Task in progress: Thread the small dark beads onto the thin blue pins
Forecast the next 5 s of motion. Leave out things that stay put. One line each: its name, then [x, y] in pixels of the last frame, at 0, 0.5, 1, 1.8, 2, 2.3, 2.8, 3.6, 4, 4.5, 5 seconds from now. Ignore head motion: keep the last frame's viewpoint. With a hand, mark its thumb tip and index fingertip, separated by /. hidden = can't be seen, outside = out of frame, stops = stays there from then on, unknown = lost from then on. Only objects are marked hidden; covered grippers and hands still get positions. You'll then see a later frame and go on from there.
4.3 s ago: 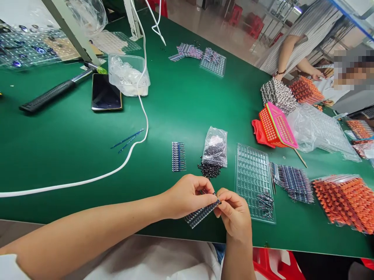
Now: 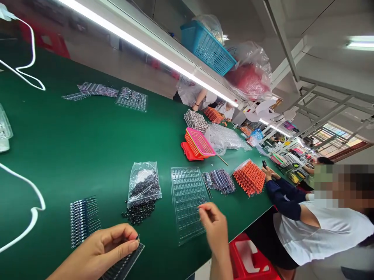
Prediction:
strip of thin blue pins: [122, 263] [124, 256] [114, 245] [118, 245] [114, 246] [114, 247] [119, 248] [129, 250] [132, 250] [130, 250] [126, 249]
thin blue pin with bead: [199, 208] [208, 204] hidden hidden hidden hidden hidden hidden hidden hidden hidden
left hand: [145, 241]/[134, 254] [143, 231]/[135, 243] [134, 217]/[131, 222] [134, 220]/[131, 225] stops
right hand: [198, 211]/[196, 213] [211, 204]/[209, 202] [157, 221]/[149, 219] [158, 220]/[152, 220] [157, 221]/[151, 220] [152, 222]/[150, 229] [158, 225]/[155, 226] [155, 228]/[151, 226] [155, 229]/[152, 228] [154, 229]/[149, 226] [154, 228]/[150, 225]

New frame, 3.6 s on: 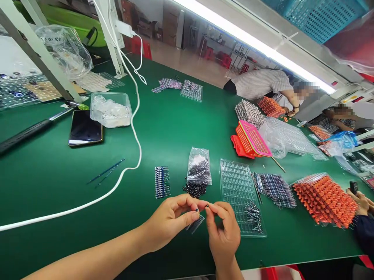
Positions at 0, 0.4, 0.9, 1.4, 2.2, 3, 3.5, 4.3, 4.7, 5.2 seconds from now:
strip of thin blue pins: [195, 222] [196, 223] [195, 222] [191, 219] [192, 223] [192, 219] [187, 216] [188, 218] [190, 219] [187, 215]

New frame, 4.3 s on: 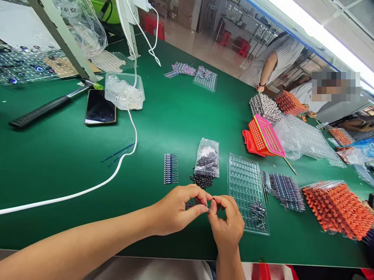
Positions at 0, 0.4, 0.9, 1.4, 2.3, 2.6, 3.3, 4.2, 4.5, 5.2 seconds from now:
strip of thin blue pins: [196, 207] [198, 208] [195, 205] [194, 204] [195, 203] [198, 210] [199, 208] [196, 214] [194, 217] [194, 214]
left hand: [206, 207]/[206, 209] [208, 206]/[204, 207] [205, 205]/[205, 207] [204, 205]/[206, 207] [206, 202]/[206, 204] [208, 198]/[203, 196] [209, 200]/[204, 199] [208, 203]/[206, 201] [207, 203]/[205, 199] [206, 201]/[203, 203]

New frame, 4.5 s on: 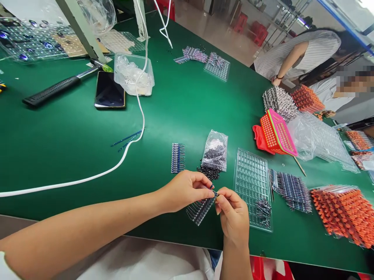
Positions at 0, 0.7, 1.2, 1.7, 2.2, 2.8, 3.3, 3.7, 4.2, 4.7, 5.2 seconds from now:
strip of thin blue pins: [200, 208] [201, 205] [200, 209] [198, 211] [198, 212] [198, 212] [196, 214] [196, 214] [200, 209] [206, 199] [205, 199]
small dark bead: [216, 194] [216, 195] [215, 199] [215, 201] [214, 201] [214, 203] [212, 205] [212, 206] [215, 199] [217, 194] [216, 194]
left hand: [215, 196]/[213, 191] [214, 194]/[211, 196] [213, 196]/[210, 199] [213, 199]/[209, 202] [212, 199]/[208, 203] [211, 200]/[208, 205] [210, 203]/[206, 207] [210, 203]/[207, 207] [214, 198]/[211, 200] [214, 198]/[214, 195] [214, 194]/[213, 197]
right hand: [219, 196]/[216, 196] [216, 196]/[214, 195] [216, 198]/[215, 198] [215, 202]/[214, 199] [215, 201]/[214, 201] [214, 204]/[213, 201] [212, 206]/[212, 205] [212, 205]/[212, 205] [221, 199]/[217, 195] [222, 195]/[219, 195] [220, 195]/[218, 193]

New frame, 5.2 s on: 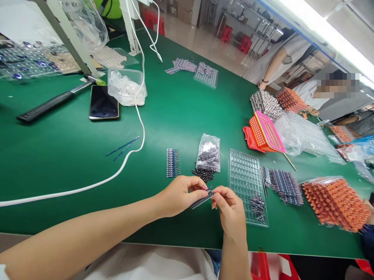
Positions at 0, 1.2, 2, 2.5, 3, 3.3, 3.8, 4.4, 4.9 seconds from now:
strip of thin blue pins: [200, 199] [199, 195] [191, 184] [192, 186] [193, 188] stops
small dark bead: [211, 193] [263, 199] hidden hidden hidden hidden hidden hidden hidden
left hand: [208, 193]/[207, 196] [211, 186]/[205, 189] [202, 172]/[198, 174] unknown
right hand: [215, 194]/[213, 193] [267, 201]/[264, 199] [216, 186]/[211, 179] [210, 187]/[210, 183] [212, 191]/[208, 186] [221, 185]/[215, 182] [216, 190]/[212, 189] [215, 192]/[211, 192] [213, 192]/[209, 193]

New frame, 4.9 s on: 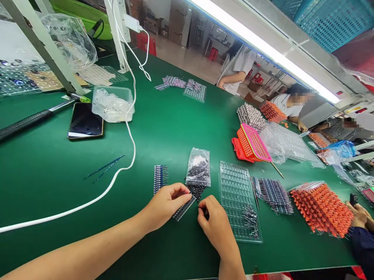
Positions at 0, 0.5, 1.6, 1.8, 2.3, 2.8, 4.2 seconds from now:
strip of thin blue pins: [183, 207] [185, 207] [183, 206] [183, 207] [184, 210] [189, 222] [194, 220]
left hand: [194, 196]/[190, 199] [194, 196]/[190, 198] [193, 195]/[190, 197] [192, 195]/[190, 198] [194, 200]/[191, 201] [199, 213]/[194, 212] [198, 217]/[196, 219]
right hand: [204, 210]/[200, 212] [203, 207]/[200, 210] [208, 206]/[205, 206] [207, 210]/[204, 210] [204, 209]/[201, 212] [206, 210]/[202, 206] [209, 210]/[206, 203]

